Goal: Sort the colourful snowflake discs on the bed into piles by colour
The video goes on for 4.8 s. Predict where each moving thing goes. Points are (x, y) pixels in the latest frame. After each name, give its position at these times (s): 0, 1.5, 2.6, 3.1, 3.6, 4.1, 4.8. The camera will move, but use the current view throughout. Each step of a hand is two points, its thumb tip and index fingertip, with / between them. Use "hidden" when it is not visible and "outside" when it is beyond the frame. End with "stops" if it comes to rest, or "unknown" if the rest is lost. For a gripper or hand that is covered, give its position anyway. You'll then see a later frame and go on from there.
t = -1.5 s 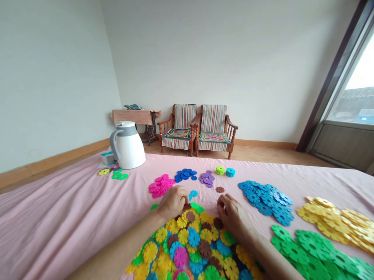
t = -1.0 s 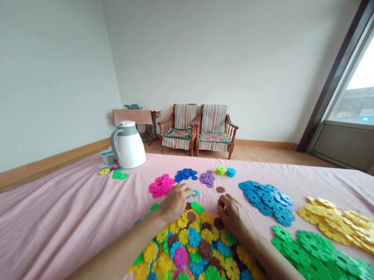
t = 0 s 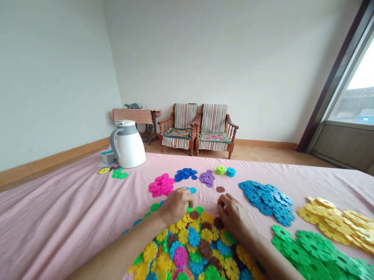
yellow snowflake disc: hidden hidden (212, 218) (234, 203) hidden hidden hidden
left hand: (187, 201)/(194, 210) (190, 202)/(195, 208) (192, 199)/(191, 204) (197, 205)/(195, 211) (197, 207)/(201, 207) (199, 208)/(197, 213) outside/(225, 248)
right hand: (222, 204)/(219, 209) (204, 222)/(199, 218) (211, 218)/(208, 217) (238, 198)/(235, 201) (220, 218)/(219, 220) (215, 223)/(213, 226) (242, 245)/(236, 225)

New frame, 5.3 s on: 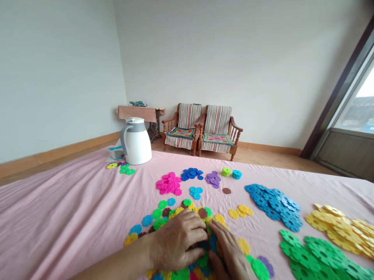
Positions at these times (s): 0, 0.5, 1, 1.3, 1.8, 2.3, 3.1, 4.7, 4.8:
heap of mixed-colour snowflake discs: (199, 245) (189, 241) (179, 236) stops
green snowflake disc: hidden (187, 203) (188, 207) (183, 201) (172, 189) (150, 191) stops
left hand: (206, 255)/(209, 247) (181, 203)/(195, 200) (186, 209)/(193, 207) (198, 218)/(202, 211) (173, 188)/(169, 194) (144, 193)/(139, 196) (160, 200)/(161, 198) (139, 192)/(140, 190) (138, 192)/(141, 191)
right hand: (211, 251)/(207, 226) (212, 210)/(202, 203) (215, 214)/(211, 214) (209, 214)/(209, 215) (212, 209)/(210, 205) (213, 210)/(210, 207) (213, 211)/(209, 210) unknown

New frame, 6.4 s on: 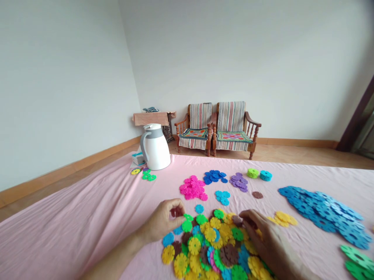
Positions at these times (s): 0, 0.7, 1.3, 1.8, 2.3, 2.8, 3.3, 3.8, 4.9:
green snowflake disc: (187, 226) (186, 226) (171, 206) (174, 204) hidden hidden hidden hidden hidden
green snowflake disc: hidden hidden (201, 218) (202, 218) (179, 203) (174, 204) hidden hidden hidden
green snowflake disc: hidden hidden hidden hidden (204, 221) (202, 220) (199, 218) (171, 198) (170, 199)
brown snowflake disc: (237, 220) (237, 220) (237, 220) (237, 220) (237, 220) (237, 220) (237, 220) (237, 220) (245, 214)
left hand: (182, 218)/(183, 219) (186, 234)/(188, 226) (179, 206)/(183, 205) (201, 214)/(207, 217) (185, 204)/(191, 204) (199, 226)/(207, 221) (198, 218)/(207, 216) (171, 192)/(175, 191) (207, 220)/(214, 217)
right hand: (242, 221)/(239, 225) (242, 221)/(238, 224) (242, 222)/(238, 223) (243, 220)/(238, 223) (242, 220)/(238, 224) (243, 220)/(238, 223) (242, 220)/(238, 223) (243, 221)/(238, 223) (248, 213)/(242, 217)

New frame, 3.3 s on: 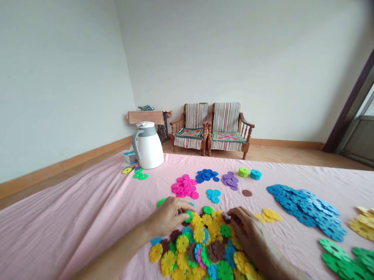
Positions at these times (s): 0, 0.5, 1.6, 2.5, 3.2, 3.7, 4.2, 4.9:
green snowflake disc: (189, 216) (162, 197) (160, 198) (160, 198) (160, 198) (160, 198) (160, 198) hidden
brown snowflake disc: (226, 216) (226, 216) (233, 212) (247, 193) stops
left hand: (188, 217)/(196, 215) (162, 191)/(167, 190) (196, 218)/(204, 216) (194, 220)/(202, 223) (190, 215)/(198, 216) (188, 218)/(198, 224) (191, 220)/(206, 220) (191, 217)/(202, 221)
right hand: (230, 218)/(227, 221) (231, 218)/(227, 221) (237, 211)/(231, 215) (229, 210)/(225, 211) (225, 224)/(218, 224) (214, 232)/(210, 226) (213, 235)/(209, 235) (267, 242)/(257, 231)

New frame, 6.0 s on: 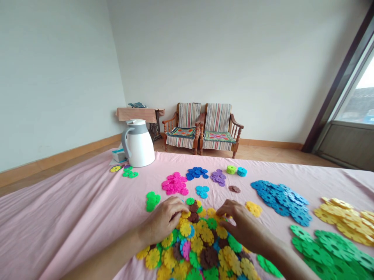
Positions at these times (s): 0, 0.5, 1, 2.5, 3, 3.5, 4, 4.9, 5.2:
light blue snowflake disc: hidden hidden hidden (181, 206) (185, 195) (199, 189) (199, 189) (199, 189) hidden
yellow snowflake disc: (221, 219) (247, 207) (249, 206) hidden hidden hidden hidden hidden hidden
brown snowflake disc: hidden hidden hidden hidden hidden hidden hidden (208, 216) (214, 208)
left hand: (181, 212)/(191, 215) (181, 212)/(190, 216) (181, 212)/(190, 216) (179, 208)/(188, 205) (181, 190)/(186, 194) (196, 188)/(201, 188) (195, 218)/(195, 207) (190, 222)/(194, 217) (190, 221)/(194, 216)
right hand: (223, 220)/(218, 220) (245, 203)/(242, 208) (235, 231)/(233, 229) (222, 210)/(223, 217) (222, 210)/(223, 217) (222, 210)/(221, 218) (221, 211)/(220, 217) (210, 219)/(205, 219) (218, 206)/(217, 209)

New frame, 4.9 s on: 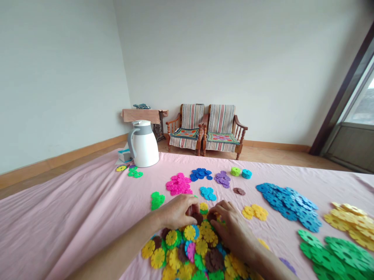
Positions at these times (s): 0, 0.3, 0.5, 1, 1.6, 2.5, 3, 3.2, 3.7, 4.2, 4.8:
brown snowflake disc: (213, 217) (219, 210) (240, 193) (240, 193) (240, 193) (240, 193) hidden hidden hidden hidden hidden
brown snowflake disc: hidden hidden hidden (193, 204) (217, 204) (239, 195) hidden hidden hidden hidden hidden
brown snowflake disc: hidden hidden hidden hidden (193, 207) (213, 207) (242, 194) (241, 195) (240, 197) hidden hidden
brown snowflake disc: hidden hidden hidden hidden hidden hidden (193, 205) (192, 205) (200, 206) (225, 200) (233, 193)
left hand: (195, 223)/(198, 217) (195, 222)/(198, 217) (194, 221)/(198, 217) (199, 215)/(200, 212) (203, 219)/(202, 214) (204, 209)/(203, 205) (194, 210)/(198, 208) (194, 209)/(198, 209) (197, 202)/(199, 207) (202, 203)/(202, 207) (197, 221)/(198, 214)
right hand: (214, 220)/(209, 220) (222, 208)/(222, 211) (243, 191)/(243, 192) (222, 204)/(218, 206) (222, 205)/(222, 207) (216, 207)/(216, 209) (245, 192)/(244, 193) (239, 194)/(237, 195) (219, 210)/(214, 209) (229, 203)/(231, 207) (230, 201)/(228, 201)

